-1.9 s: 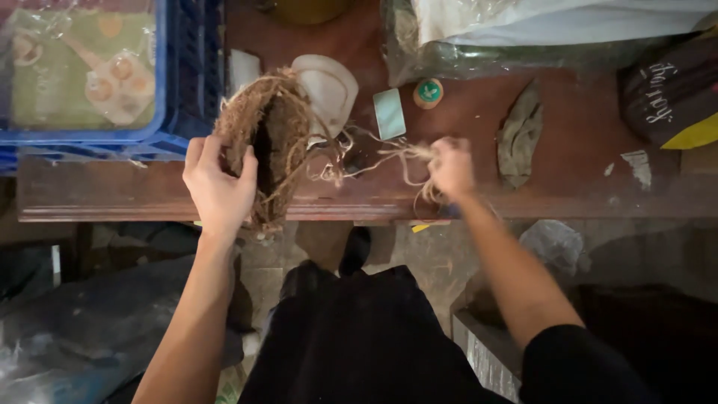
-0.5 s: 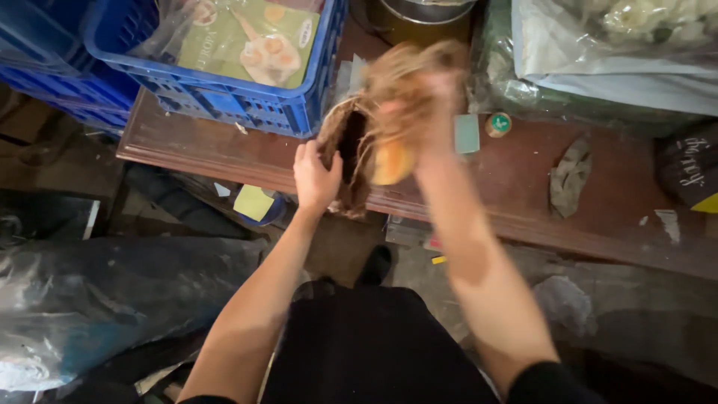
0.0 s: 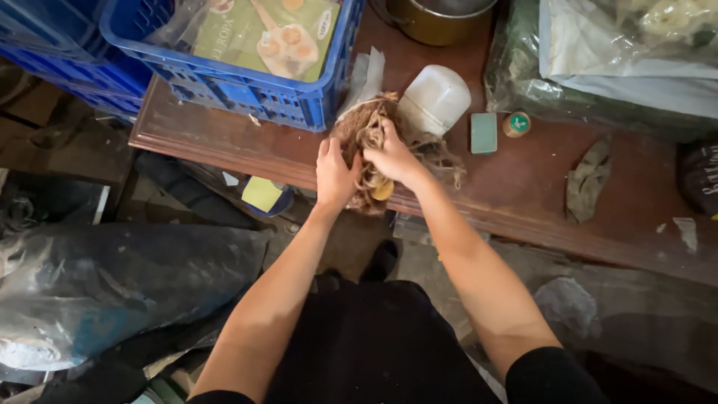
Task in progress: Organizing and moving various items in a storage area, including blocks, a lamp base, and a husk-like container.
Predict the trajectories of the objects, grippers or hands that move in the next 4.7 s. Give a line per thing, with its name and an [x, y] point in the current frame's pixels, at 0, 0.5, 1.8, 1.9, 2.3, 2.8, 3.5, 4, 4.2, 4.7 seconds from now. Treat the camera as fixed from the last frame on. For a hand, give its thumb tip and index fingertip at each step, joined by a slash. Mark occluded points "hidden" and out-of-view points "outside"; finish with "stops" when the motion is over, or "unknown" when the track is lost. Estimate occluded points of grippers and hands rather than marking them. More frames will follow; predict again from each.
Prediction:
brown coir husk pouch: [366, 148] [361, 149] [348, 137] [356, 143] [363, 132] [365, 132] [357, 131] [352, 139] [359, 150] [354, 151]
tangled jute twine bundle: [374, 151] [364, 152] [372, 148] [375, 152] [378, 146] [371, 147] [364, 169] [363, 172] [363, 176] [361, 182]
teal hole punch: [484, 132] [484, 132] [484, 132] [484, 132] [484, 132] [507, 137] [481, 167] [459, 179] [456, 174] [422, 159]
left hand: [356, 153]/[342, 144] [348, 151]/[335, 137] [352, 138]/[340, 123] [353, 141]/[340, 124] [351, 138]/[338, 118] [346, 141]/[332, 125] [342, 144]/[325, 133] [336, 144]/[321, 125] [340, 147]/[328, 126] [340, 149]/[330, 129]
right hand: [372, 152]/[381, 116] [370, 169]/[371, 125] [371, 170]/[381, 124] [401, 151]/[415, 115] [463, 159]/[469, 157] [474, 148]/[476, 144] [389, 155]/[399, 144] [404, 147]/[391, 143] [405, 143]/[391, 139] [430, 138]/[422, 130]

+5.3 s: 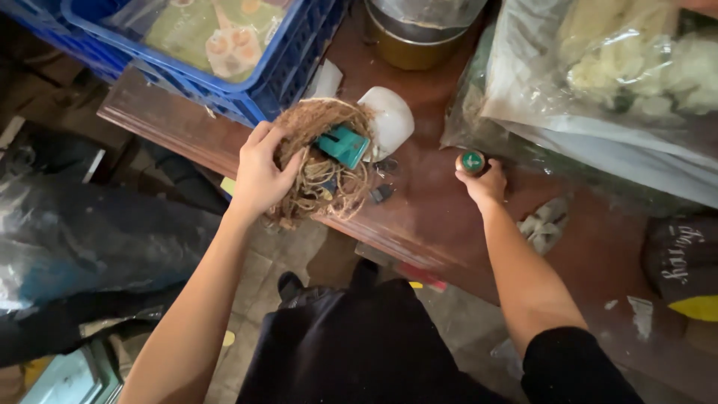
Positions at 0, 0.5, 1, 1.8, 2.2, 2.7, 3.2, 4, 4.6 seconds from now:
brown coir husk pouch: [317, 155] [323, 150] [319, 147] [321, 107] [257, 7] outside [262, 22] [286, 56] [208, 49]
tangled jute twine bundle: [323, 183] [333, 175] [328, 184] [312, 142] hidden hidden hidden hidden hidden
teal hole punch: [342, 146] [345, 134] [336, 117] [319, 84] outside hidden hidden hidden hidden
gold spool with green label: [471, 164] [446, 152] [336, 143] [312, 81] outside outside outside [317, 10] hidden
left hand: [301, 153]/[292, 134] [302, 149]/[293, 128] [306, 148]/[296, 129] [276, 100]/[255, 80] outside outside [217, 77]/[220, 62] [242, 133]/[241, 96] [230, 153]/[234, 149]
right hand: [458, 171]/[487, 156] [435, 163]/[453, 142] [335, 158]/[343, 121] [349, 94]/[333, 90] outside outside outside [265, 4]/[301, 10] [224, 43]/[215, 43]

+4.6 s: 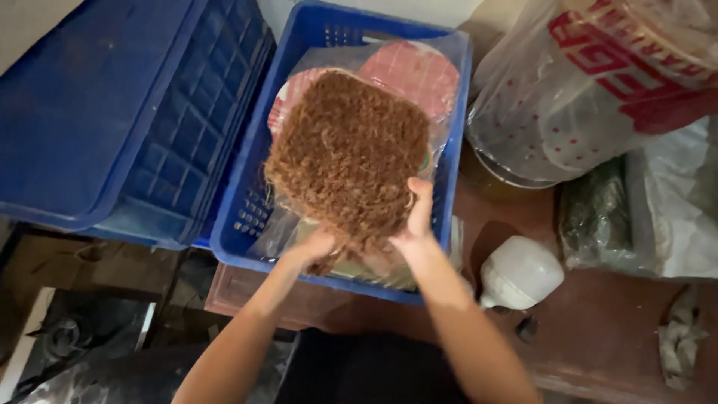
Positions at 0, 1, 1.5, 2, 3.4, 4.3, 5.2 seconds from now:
brown coir husk pouch: [348, 159] [388, 205] [377, 178] stops
gold spool with green label: hidden [434, 182] [434, 162] stops
large white light bulb: [521, 274] [521, 274] [521, 274] [521, 274] [566, 270] [290, 137] [250, 150]
white plastic packet: [458, 252] [458, 252] [458, 252] [472, 232] [319, 196] [229, 148] [318, 160]
left hand: [337, 246]/[339, 241] [363, 210]/[332, 162] [372, 197]/[344, 155] [499, 278]/[495, 257] [325, 218]/[311, 184] [229, 169]/[228, 138] [303, 174]/[302, 167]
right hand: [417, 178]/[383, 166] [420, 196]/[418, 193] [479, 214]/[482, 214] [548, 306]/[567, 301] [565, 286]/[579, 264] [282, 142]/[342, 117] [364, 185]/[366, 174]

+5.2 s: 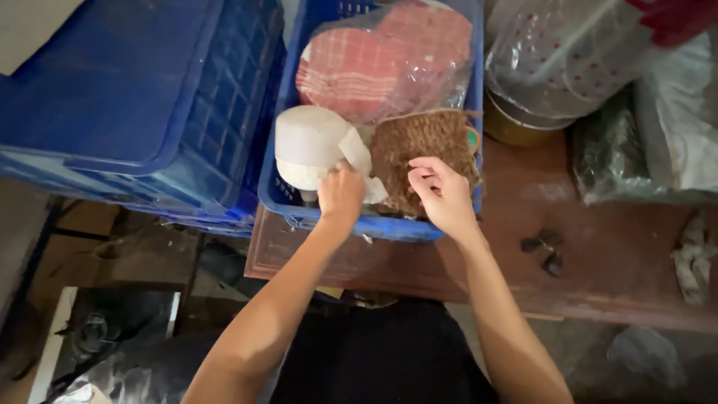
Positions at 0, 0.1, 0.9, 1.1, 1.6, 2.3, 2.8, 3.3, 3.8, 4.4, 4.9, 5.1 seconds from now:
white plastic packet: [361, 166] [362, 160] [387, 185] stops
black power adapter with cord: [545, 251] [545, 251] [545, 251] [537, 226] [581, 258] [424, 367] [349, 356] [305, 340] [306, 352] outside [338, 301] [425, 213]
left hand: [349, 181]/[347, 175] [352, 184]/[348, 181] [534, 262]/[531, 253] [517, 264]/[515, 258] [594, 293]/[587, 256] outside outside/[294, 403] [297, 383]/[270, 372] [297, 371]/[287, 362] outside [335, 322]/[314, 313] [379, 243]/[331, 226]
right hand: [413, 175]/[412, 165] [431, 180]/[430, 168] [538, 232]/[586, 240] [535, 239]/[558, 225] [631, 268]/[597, 233] [471, 383]/[416, 379] [377, 369]/[311, 374] [300, 365]/[268, 353] [316, 382]/[257, 353] outside [339, 331]/[327, 313] [411, 235]/[408, 215]

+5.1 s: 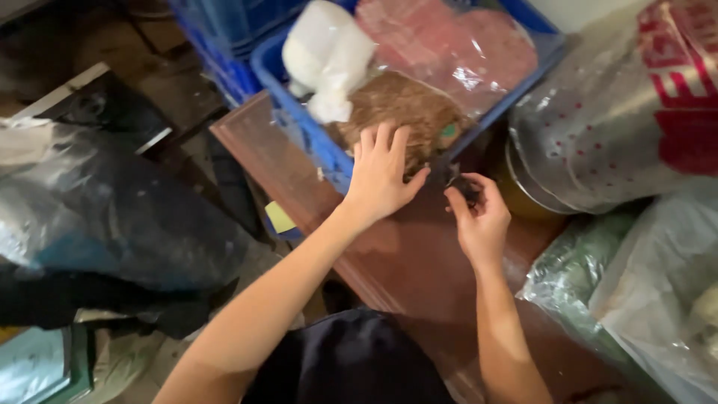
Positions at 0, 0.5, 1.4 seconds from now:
black power adapter with cord: [464, 190] [502, 163] [433, 172]
left hand: [423, 173]/[408, 127] [435, 162]/[423, 116] [421, 167]/[412, 123]
right hand: [448, 190]/[459, 176] [491, 157]/[499, 153] [423, 182]/[437, 155]

